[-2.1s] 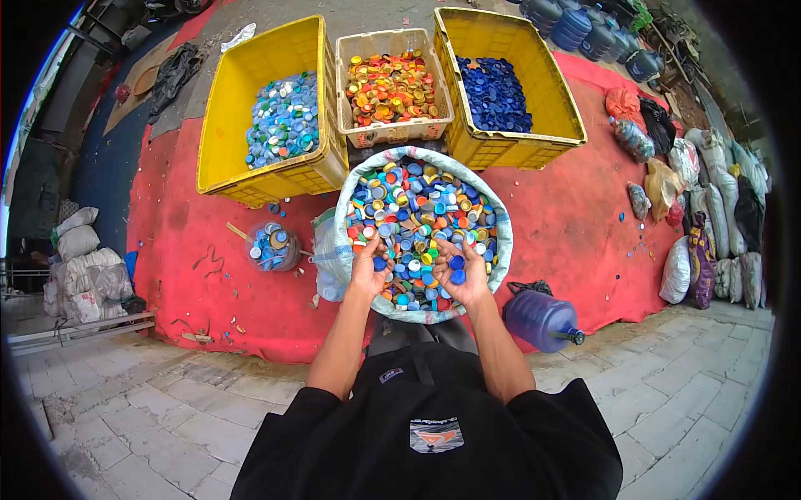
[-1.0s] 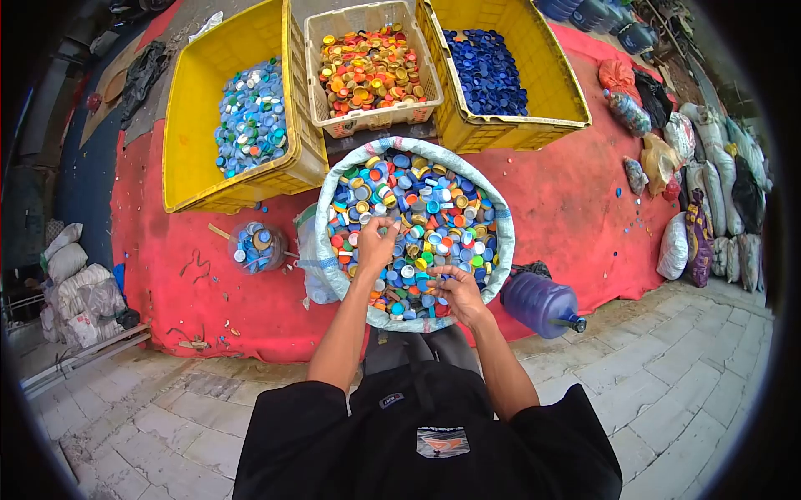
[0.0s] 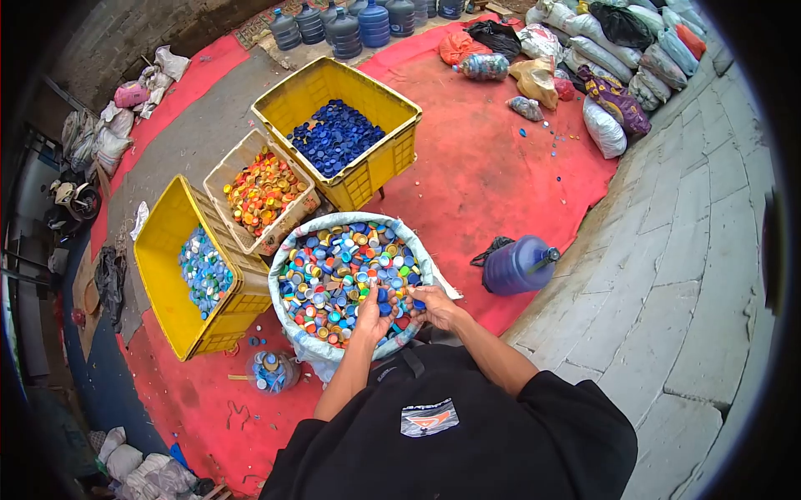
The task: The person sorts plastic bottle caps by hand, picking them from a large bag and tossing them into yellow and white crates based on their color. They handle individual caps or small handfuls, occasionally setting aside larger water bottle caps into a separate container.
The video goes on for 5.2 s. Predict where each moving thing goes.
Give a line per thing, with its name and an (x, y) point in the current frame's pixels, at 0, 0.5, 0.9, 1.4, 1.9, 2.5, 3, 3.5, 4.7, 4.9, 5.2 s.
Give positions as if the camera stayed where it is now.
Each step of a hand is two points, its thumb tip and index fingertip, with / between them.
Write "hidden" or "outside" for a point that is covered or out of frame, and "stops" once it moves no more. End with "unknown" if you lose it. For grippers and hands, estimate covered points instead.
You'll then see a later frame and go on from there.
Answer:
handful of dark blue bottle caps: (383, 304) (404, 296) (406, 274) (401, 265) hidden hidden hidden hidden hidden hidden hidden
handful of dark blue bottle caps: (418, 304) (430, 279) (438, 260) (426, 244) hidden hidden hidden hidden hidden hidden hidden
handful of light blue bottle caps: hidden hidden hidden hidden hidden hidden hidden hidden (404, 279) (419, 283) (418, 287)
left hand: (372, 283)/(386, 287) (399, 276)/(408, 279) (392, 257)/(401, 256) (387, 250)/(396, 249) (296, 133)/(326, 150) (343, 316)/(353, 315) (343, 340)/(358, 345) (344, 337)/(352, 337) (372, 285)/(357, 274) stops
right hand: (410, 289)/(409, 299) (430, 268)/(432, 267) (436, 258)/(429, 254) (426, 237)/(418, 237) (380, 120)/(373, 119) (400, 273)/(410, 282) (380, 286)/(379, 280) (385, 279)/(384, 274) (410, 270)/(403, 266) (419, 274)/(415, 274) (413, 279)/(411, 278)

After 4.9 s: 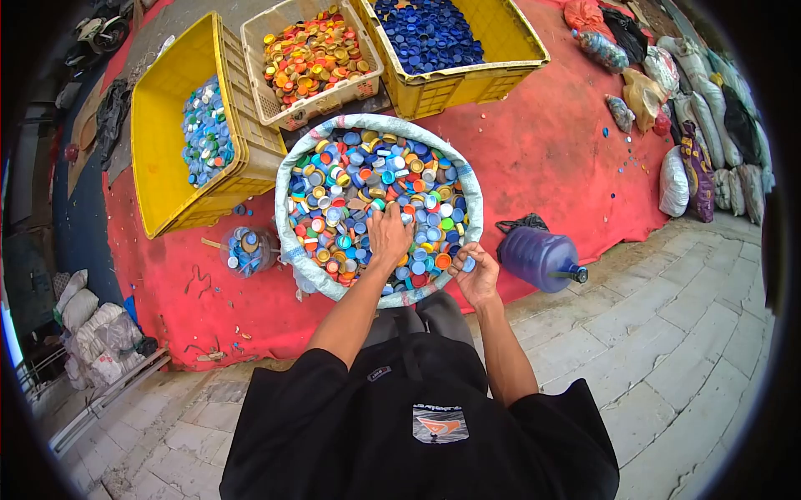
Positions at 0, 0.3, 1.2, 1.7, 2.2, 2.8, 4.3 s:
handful of light blue bottle caps: hidden hidden hidden hidden (335, 269) (330, 287) (358, 268)
left hand: (410, 227)/(396, 207) (411, 225)/(399, 210) (367, 241)/(372, 233) (372, 245)/(378, 241) (324, 249)/(332, 248) (324, 265)/(329, 267) (353, 245)/(358, 242)
right hand: (474, 254)/(468, 249) (464, 255)/(461, 250) (393, 258)/(396, 229) (380, 257)/(380, 236) (405, 234)/(412, 214) (355, 237)/(356, 222) (358, 241)/(361, 226)

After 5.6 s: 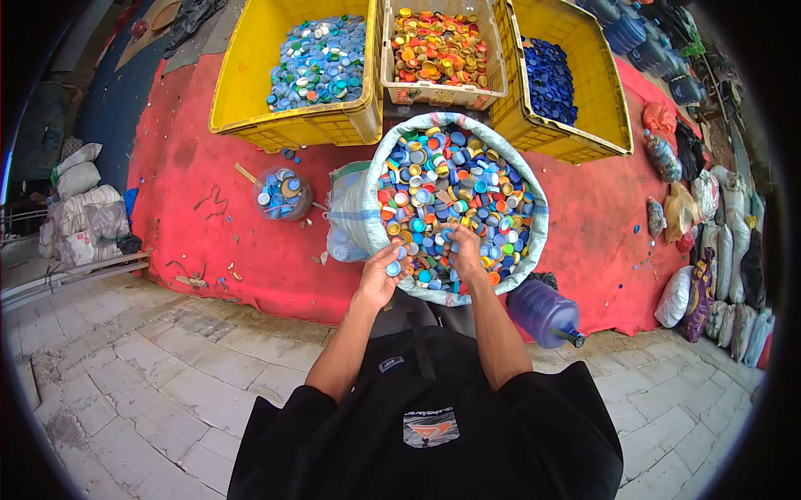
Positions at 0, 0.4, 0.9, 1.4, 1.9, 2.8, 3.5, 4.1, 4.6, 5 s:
handful of light blue bottle caps: (453, 246) (454, 245) (456, 244) (459, 243) (436, 257) hidden hidden hidden hidden hidden
left hand: (396, 249)/(401, 243) (395, 245)/(400, 237) (387, 255)/(392, 249) (392, 245)/(397, 237) (384, 238)/(393, 228) (281, 118)/(287, 112) (395, 275)/(400, 286) (404, 268)/(395, 262) (398, 250)/(396, 237) (414, 251)/(404, 235)
right hand: (450, 235)/(442, 226) (445, 234)/(450, 242) (426, 248)/(431, 238) (461, 233)/(453, 224) (448, 252)/(426, 227) (416, 93)/(432, 77) (443, 245)/(449, 234) (433, 225)/(436, 203) (468, 244)/(469, 232) (479, 249)/(478, 237)

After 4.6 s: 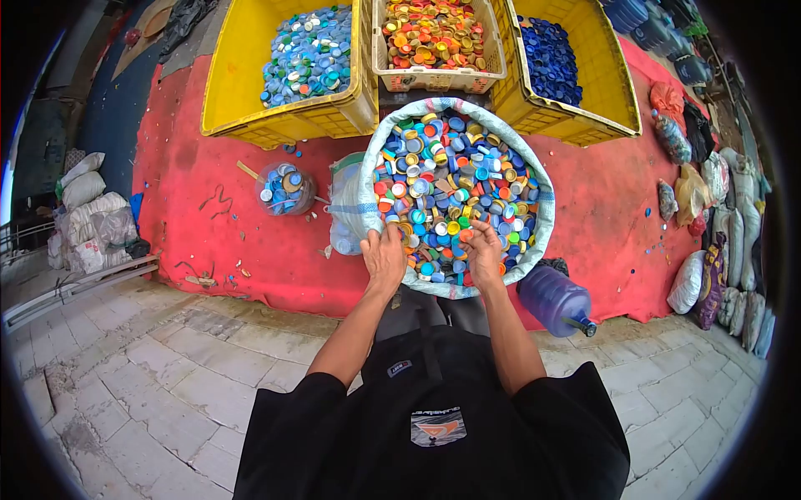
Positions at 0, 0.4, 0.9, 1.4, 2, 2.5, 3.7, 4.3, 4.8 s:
handful of red and orange bottle caps: hidden (408, 238) (390, 255) (370, 274) (378, 210) hidden hidden hidden hidden
handful of red and orange bottle caps: (467, 239) (476, 238) hidden hidden (425, 203) (492, 249) (516, 266) (513, 286) (501, 282)
left hand: (397, 243)/(394, 230) (414, 245)/(402, 228) (422, 253)/(424, 251) (367, 247)/(370, 264) (381, 213)/(386, 221) (437, 175)/(414, 165) (438, 226)/(425, 230) (440, 220)/(439, 210) (433, 221)/(430, 212)
right hand: (469, 235)/(471, 222) (481, 240)/(480, 228) (471, 206)/(475, 223) (379, 187)/(391, 178) (433, 197)/(424, 193) (499, 243)/(488, 239) (529, 245)/(517, 255) (522, 270)/(517, 275) (509, 265)/(505, 267)

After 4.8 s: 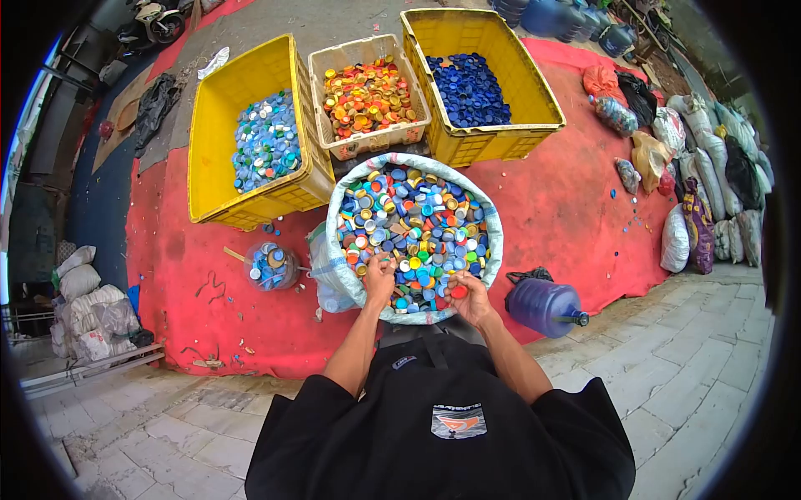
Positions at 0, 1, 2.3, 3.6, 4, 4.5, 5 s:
handful of red and orange bottle caps: (458, 291) (425, 206) hidden hidden hidden hidden hidden
left hand: (393, 259)/(389, 253) (366, 182)/(388, 186) (363, 285)/(362, 283) (359, 284)/(356, 294) (361, 283)/(360, 291) (349, 291)/(353, 301) (372, 279)/(365, 277)
right hand: (460, 275)/(458, 279) (431, 198)/(434, 202) (394, 255)/(394, 256) (384, 314)/(383, 304) (401, 291)/(403, 288) (379, 290)/(374, 285) (416, 272)/(416, 265)

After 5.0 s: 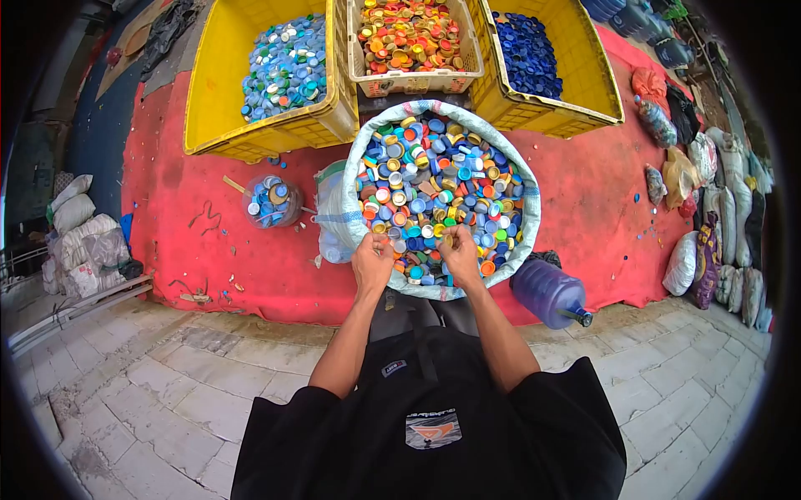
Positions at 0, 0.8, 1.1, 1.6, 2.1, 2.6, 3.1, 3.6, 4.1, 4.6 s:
handful of gold bottle caps: hidden hidden (405, 231) (393, 247) (381, 261) (373, 264) (391, 259) (409, 253) (428, 247) (415, 258)
handful of gold bottle caps: hidden hidden hidden hidden hidden hidden (470, 244) (503, 257) (486, 251) (466, 259)
left hand: (391, 244)/(383, 240) (380, 232)/(380, 223) (416, 240)/(405, 230) (412, 245)/(415, 241) (373, 240)/(381, 245) (365, 243)/(373, 246) (417, 231)/(409, 231) (444, 217)/(437, 208) (436, 230)/(442, 226) (415, 232)/(427, 233)
right hand: (442, 244)/(443, 236) (458, 247)/(459, 248) (438, 259)/(444, 234) (446, 250)/(456, 228) (424, 230)/(430, 220) (410, 227)/(415, 219) (474, 238)/(464, 228) (512, 254)/(502, 242) (492, 247)/(482, 233) (475, 253)/(464, 241)

